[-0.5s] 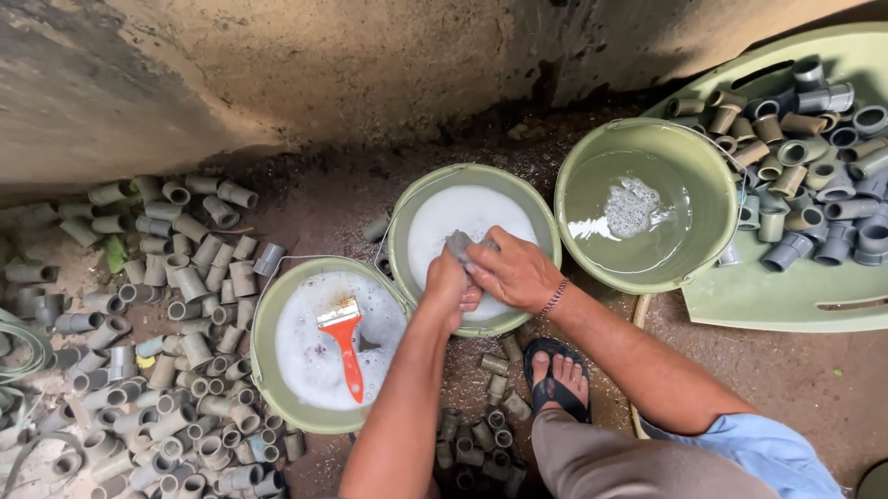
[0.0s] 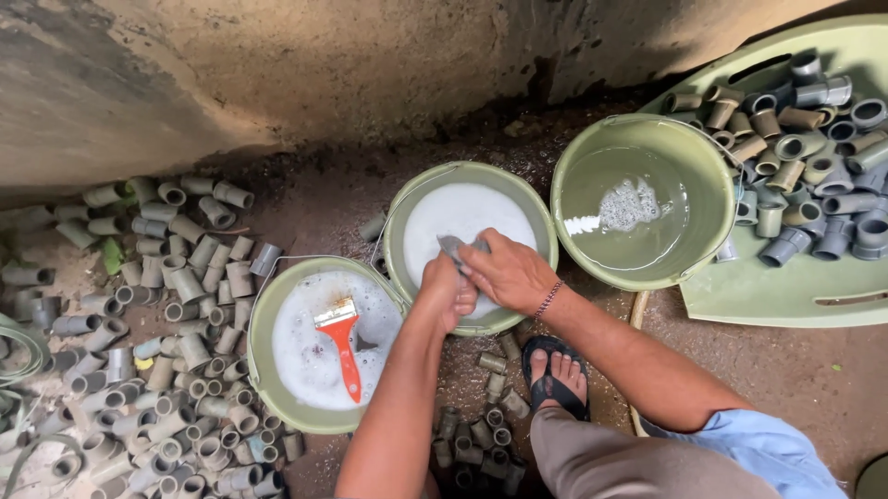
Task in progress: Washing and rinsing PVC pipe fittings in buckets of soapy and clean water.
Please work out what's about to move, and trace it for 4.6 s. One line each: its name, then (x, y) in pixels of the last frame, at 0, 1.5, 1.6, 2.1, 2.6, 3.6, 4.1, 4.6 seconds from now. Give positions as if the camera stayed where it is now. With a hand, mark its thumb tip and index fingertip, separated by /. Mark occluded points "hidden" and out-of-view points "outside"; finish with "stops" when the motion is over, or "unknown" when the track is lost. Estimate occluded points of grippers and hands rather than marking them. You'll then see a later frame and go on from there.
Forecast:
grey PVC pipe fitting: hidden (458, 253) (466, 251) (455, 244) (475, 250) (476, 256) (449, 240) hidden
grey scrubbing cloth: (452, 248) (477, 243) (486, 236) (489, 221) (483, 227) (481, 238) (497, 220) (465, 261)
left hand: (450, 243)/(468, 269) (437, 237)/(452, 245) (442, 232)/(454, 238) (433, 232)/(453, 237) (451, 240)/(465, 241) (461, 238)/(474, 254) (448, 225)/(445, 242) (461, 236)/(471, 245)
right hand: (467, 271)/(454, 249) (471, 264)/(481, 258) (476, 242)/(472, 242) (506, 221)/(495, 238) (486, 218)/(469, 224) (483, 237)/(475, 240) (478, 237)/(478, 216) (478, 247)/(480, 238)

